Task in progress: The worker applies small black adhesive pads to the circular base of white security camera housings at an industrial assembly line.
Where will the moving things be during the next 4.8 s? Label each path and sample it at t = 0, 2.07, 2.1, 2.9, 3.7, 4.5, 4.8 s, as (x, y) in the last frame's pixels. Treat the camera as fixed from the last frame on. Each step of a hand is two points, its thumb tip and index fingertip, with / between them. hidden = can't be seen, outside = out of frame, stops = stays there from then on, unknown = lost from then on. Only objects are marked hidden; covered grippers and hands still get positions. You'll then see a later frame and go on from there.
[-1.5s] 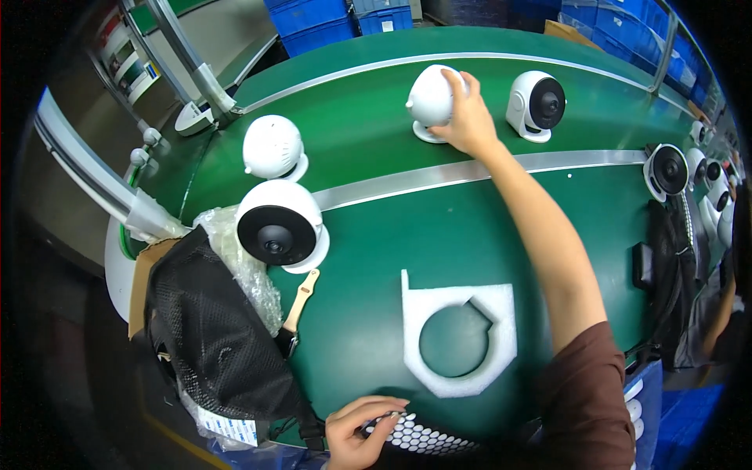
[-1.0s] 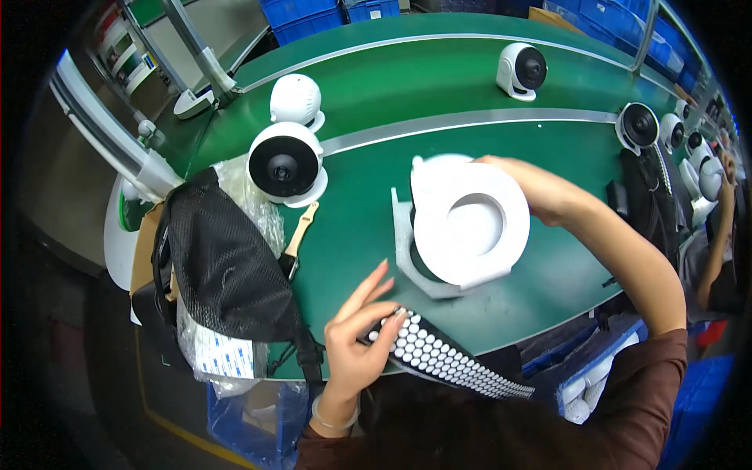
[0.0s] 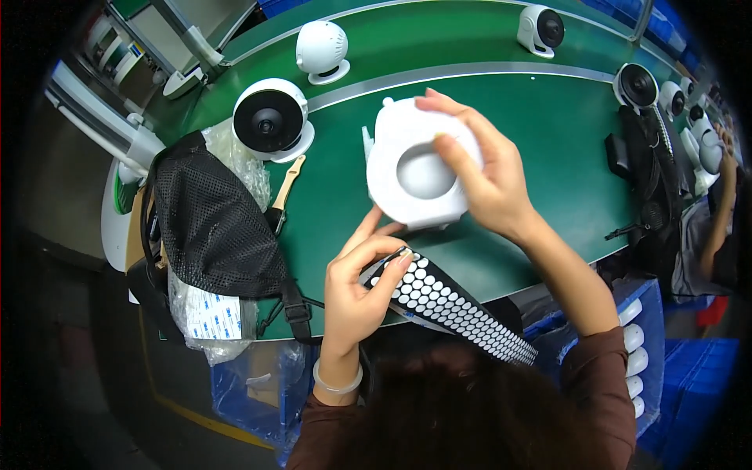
black adhesive pad sheet with white dots: (452, 308) (440, 312) (440, 312) (445, 307) (445, 295) (435, 303) (438, 295)
small black round pad: hidden hidden hidden (443, 279) (413, 234) (433, 243) (409, 214)
left hand: (405, 257)/(401, 251) (419, 301)/(408, 300) (419, 300)/(408, 300) (422, 289)/(412, 287) (409, 271)/(402, 254) (407, 274)/(394, 249) (411, 263)/(388, 219)
right hand: (430, 149)/(425, 128) (450, 291)/(462, 286) (451, 291)/(462, 285) (461, 281)/(464, 275) (437, 234)/(440, 230) (449, 242)/(451, 239) (432, 207)/(435, 205)

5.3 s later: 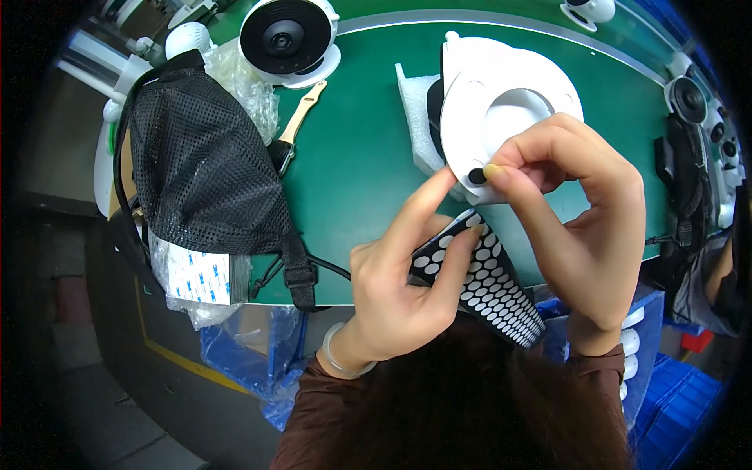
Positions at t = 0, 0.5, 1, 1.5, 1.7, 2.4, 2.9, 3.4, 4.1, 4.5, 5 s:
white security camera: (503, 108) (505, 107) (525, 116) (525, 114) (523, 115) (523, 115) (523, 115) (523, 115) (523, 115) (523, 115) (511, 118)
black adhesive pad sheet with white dots: (485, 277) (486, 275) (472, 296) (483, 297) (477, 290) (500, 295) (498, 297) (501, 296) (509, 282) (503, 280) (502, 281)
small black round pad: (477, 176) (473, 167) (530, 167) (506, 166) stops
small black round pad: hidden hidden hidden hidden hidden hidden hidden (501, 267) (594, 181) (571, 149) (561, 155)
left hand: (463, 234)/(449, 170) (463, 233)/(445, 163) (439, 252)/(437, 236) (445, 256)/(447, 243) (443, 251)/(445, 236) (474, 264)/(473, 252) (473, 271)/(468, 259) (473, 269)/(468, 260) (451, 237)/(442, 229) (444, 240)/(438, 229) (447, 242)/(438, 231)
right hand: (506, 172)/(513, 167) (504, 165)/(510, 163) (538, 178)/(552, 172) (552, 215)/(530, 181) (516, 267)/(521, 225) (511, 275)/(527, 263) (510, 282)/(526, 270) (515, 275)/(531, 265) (608, 188)/(603, 182) (584, 150)/(579, 145) (582, 151)/(585, 129)

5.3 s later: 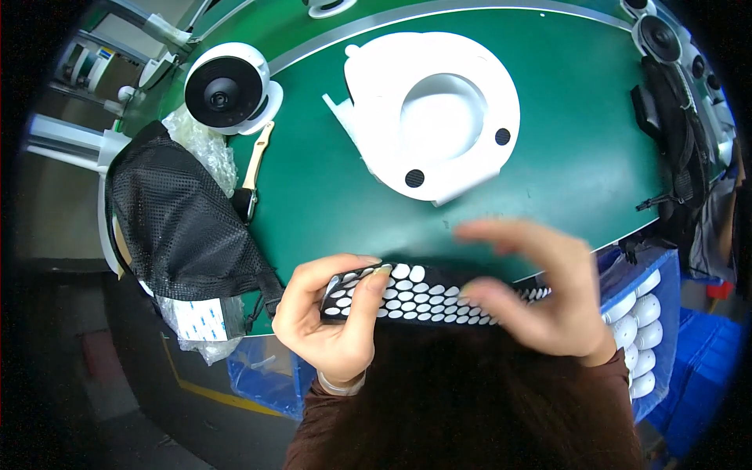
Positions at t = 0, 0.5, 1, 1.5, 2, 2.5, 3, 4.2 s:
black adhesive pad sheet with white dots: (429, 298) (413, 310) (425, 319) (425, 318) (424, 314) (422, 304) (416, 303) (411, 310)
small black round pad: hidden hidden hidden hidden (420, 284) (490, 74) (483, 73) (485, 69)
left hand: (375, 271)/(353, 257) (394, 288)/(369, 271) (400, 303)/(393, 299) (397, 301)/(388, 300) (395, 296)/(385, 292) (375, 271)/(358, 260) (380, 271)/(363, 259) (388, 295)/(373, 285)
right hand: (488, 267)/(488, 230) (435, 294)/(438, 267) (448, 300)/(460, 287) (443, 300)/(455, 283) (442, 293)/(449, 280) (509, 67)/(505, 69) (497, 66)/(501, 69) (436, 287)/(445, 275)

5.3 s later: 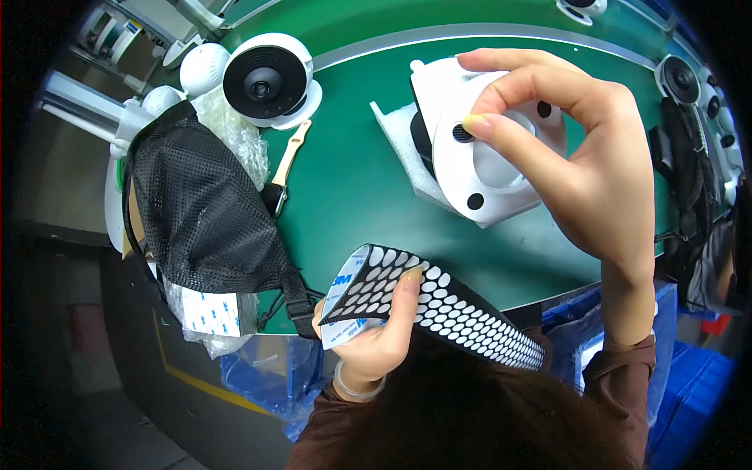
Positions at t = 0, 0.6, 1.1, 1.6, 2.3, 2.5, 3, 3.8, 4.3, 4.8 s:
white security camera: (482, 143) (477, 144) (470, 144) (472, 145) (478, 141) (490, 141) outside (630, 1) stops
white security camera: (204, 70) (204, 70) (204, 70) (204, 70) (204, 70) (204, 70) (204, 70) (204, 70) outside (499, 175)
black adhesive pad sheet with white dots: (435, 303) (436, 301) (433, 298) (436, 299) (430, 298) (426, 301) (437, 318) (428, 311) (419, 289) (454, 298)
small black round pad: (475, 202) (475, 202) (475, 202) (475, 202) (450, 198) (456, 199) hidden hidden hidden hidden
small black round pad: hidden hidden hidden hidden (539, 186) (546, 200) hidden hidden hidden hidden
small black round pad: (462, 133) (460, 133) (453, 139) (455, 137) (444, 130) (459, 130) hidden hidden hidden hidden
left hand: (412, 273)/(397, 257) (412, 270)/(400, 258) (411, 268)/(400, 257) (414, 269)/(402, 257) (409, 268)/(397, 257) (409, 267)/(401, 259) (402, 279)/(390, 276) (391, 290)/(392, 294) (396, 260)/(388, 253) (415, 243)/(400, 228)
right hand: (476, 120)/(487, 117) (474, 123)/(489, 123) (468, 128)/(482, 124) (471, 128)/(483, 125) (456, 112)/(469, 99) (473, 108)/(496, 123) outside (410, 13)/outside outside (495, 105)/(478, 97)

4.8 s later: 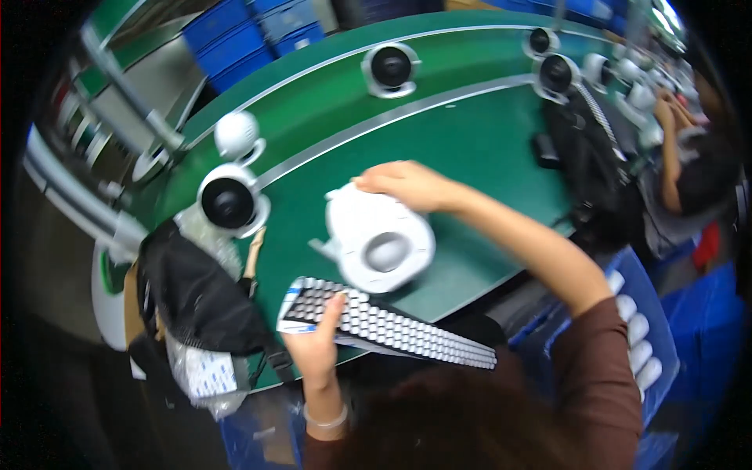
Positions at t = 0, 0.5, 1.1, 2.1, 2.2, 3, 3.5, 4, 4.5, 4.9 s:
white security camera: (378, 235) (365, 246) (365, 246) (365, 246) (365, 246) (365, 246) (374, 240) stops
black adhesive pad sheet with white dots: (376, 325) (365, 345) (369, 336) (369, 353) (369, 354) (347, 333) (347, 307) (351, 313) (344, 310) (343, 308)
small black round pad: hidden hidden hidden (391, 334) (392, 334) (410, 289) (422, 257) (390, 276) (382, 281) (380, 283)
left hand: (337, 294)/(325, 287) (344, 318)/(320, 304) (375, 335)/(335, 307) (395, 349)/(351, 328) (394, 349)/(350, 329) (357, 321)/(327, 307) (367, 301)/(347, 287) (364, 309)/(351, 285) (368, 306)/(354, 287) (367, 309)/(354, 293)
right hand: (362, 192)/(361, 186) (569, 387)/(575, 362) (417, 331)/(418, 327) (403, 334)/(402, 322) (403, 334)/(403, 322) (408, 334)/(404, 329) (429, 259)/(431, 252) (406, 272)/(407, 265) (397, 274)/(401, 269) (393, 275)/(399, 272)

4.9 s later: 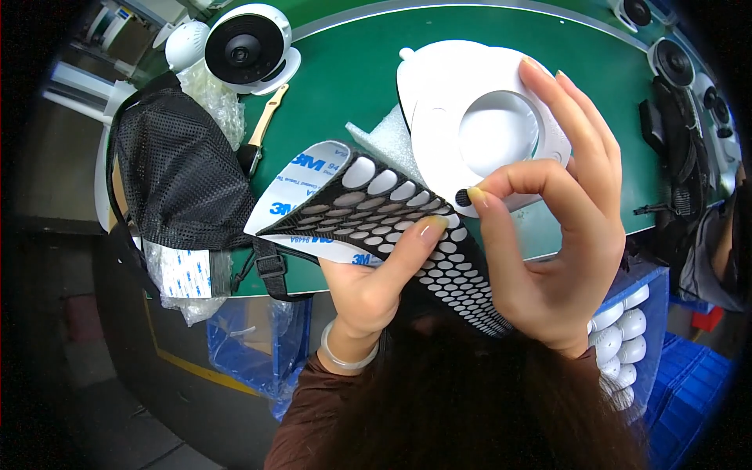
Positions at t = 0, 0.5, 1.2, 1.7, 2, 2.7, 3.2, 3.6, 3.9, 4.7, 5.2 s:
black adhesive pad sheet with white dots: (394, 221) (391, 214) (389, 233) (374, 272) (375, 282) (392, 311) (372, 270) (390, 250) (399, 246) (365, 269) (366, 281)
small black round pad: hidden hidden hidden hidden hidden (440, 265) (499, 212) (539, 172) stops
left hand: (433, 233)/(419, 200) (430, 231)/(411, 197) (415, 233)/(400, 197) (421, 271)/(395, 238) (403, 268)/(389, 244) (410, 265)/(406, 266) (395, 255)/(364, 219) (422, 240)/(395, 205) (434, 233)/(420, 209) (425, 268)/(397, 233) (409, 266)/(398, 240)
right hand: (494, 193)/(508, 194) (504, 201)/(516, 200) (515, 193)/(548, 171) (448, 272)/(459, 257) (447, 274)/(458, 253) (458, 269)/(472, 257) (525, 273)/(532, 264) (558, 170)/(560, 167) (558, 166)/(562, 166) (459, 271)/(470, 252) (453, 271)/(472, 256)

